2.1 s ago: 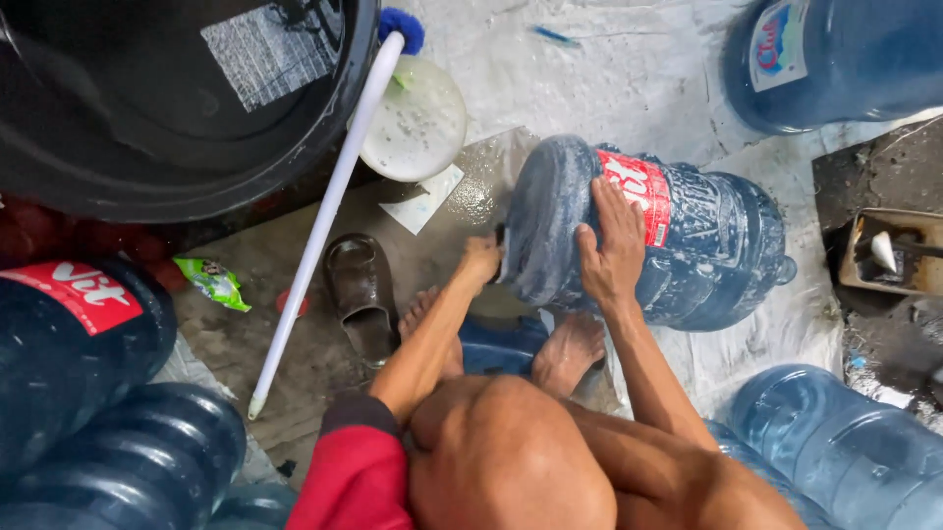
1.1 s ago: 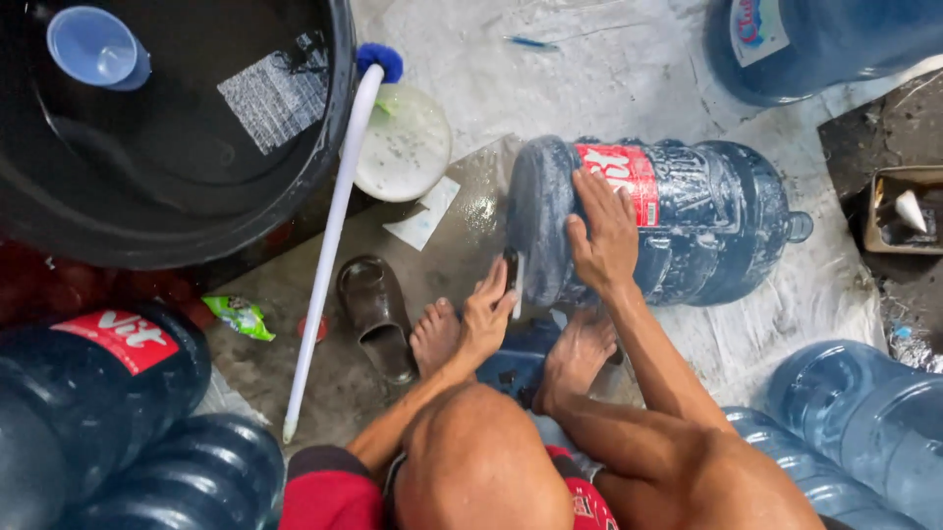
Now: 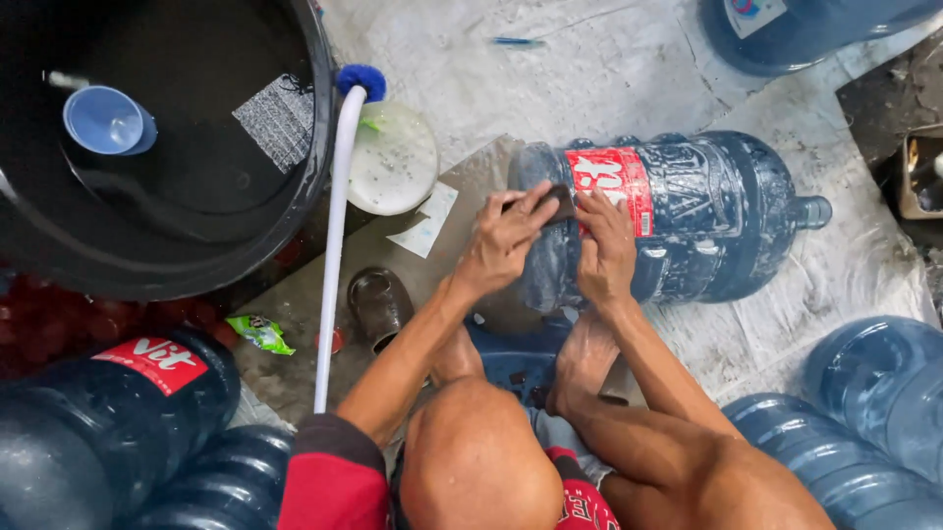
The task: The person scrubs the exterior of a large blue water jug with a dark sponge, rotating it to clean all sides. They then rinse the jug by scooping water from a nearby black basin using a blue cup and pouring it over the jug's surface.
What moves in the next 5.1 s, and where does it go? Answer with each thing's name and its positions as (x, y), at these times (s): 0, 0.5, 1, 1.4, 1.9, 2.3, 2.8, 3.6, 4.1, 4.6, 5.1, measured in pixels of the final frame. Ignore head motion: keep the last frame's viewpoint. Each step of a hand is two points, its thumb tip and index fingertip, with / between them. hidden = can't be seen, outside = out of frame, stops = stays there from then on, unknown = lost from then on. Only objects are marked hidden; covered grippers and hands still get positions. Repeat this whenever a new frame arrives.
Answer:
large blue water jug with red Vit label: (663, 219) (668, 225) (666, 210) (660, 177) (647, 171) (651, 200) (671, 191) (682, 188) (672, 173) (645, 177) (636, 178)
dark sponge: (557, 203) (556, 144) (548, 197) (528, 167) (527, 264) (514, 161) (567, 197) (563, 133) (553, 279) (396, 202) (399, 174)
left hand: (538, 219)/(553, 190) (545, 174)/(568, 151) (537, 217)/(561, 192) (533, 208)/(528, 177) (533, 271)/(516, 244) (516, 173)/(508, 156) (549, 204)/(566, 184) (557, 165)/(575, 150) (532, 282)/(556, 281) (388, 186)/(394, 185) (267, 158)/(278, 169)
right hand: (594, 241)/(570, 214) (601, 238)/(571, 229) (619, 184)/(604, 147) (604, 97)/(582, 87) (587, 98)/(565, 99) (598, 174)/(576, 156) (612, 189)/(598, 155) (651, 172)/(644, 122) (648, 118)/(629, 80) (627, 87)/(606, 74) (617, 102)/(607, 91)

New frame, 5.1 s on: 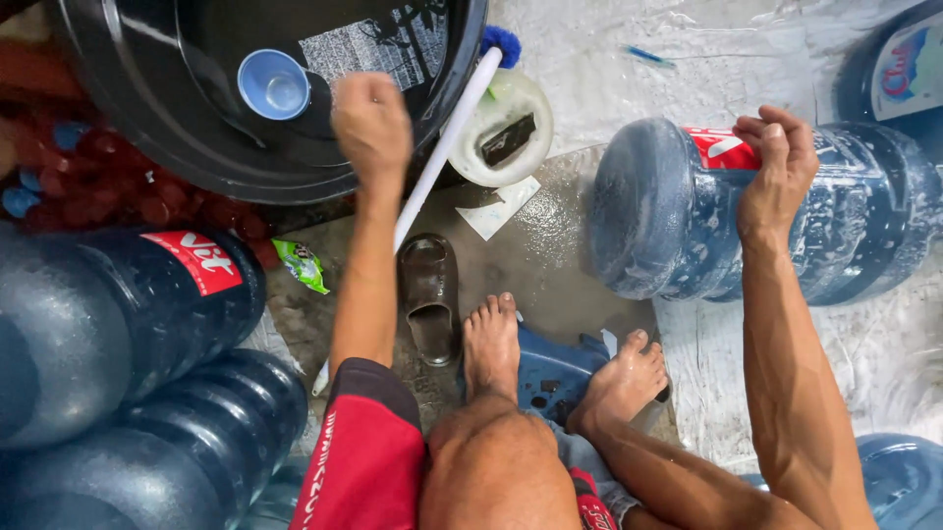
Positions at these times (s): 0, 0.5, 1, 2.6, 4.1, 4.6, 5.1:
large blue water jug with red Vit label: (763, 211) (763, 214) (770, 187) (696, 151) (671, 166) (800, 199) hidden
blue plastic cup: (274, 84) (306, 95) (361, 49) (353, 56) hidden hidden (328, 77)
left hand: (385, 83)/(391, 99) (294, 110)/(280, 117) (350, 88)/(351, 83) (338, 92)/(287, 62) unknown
right hand: (776, 127)/(762, 113) (689, 175)/(706, 142) (612, 192)/(617, 162) (755, 233)/(738, 236) (633, 307)/(725, 262) (921, 242)/outside unknown

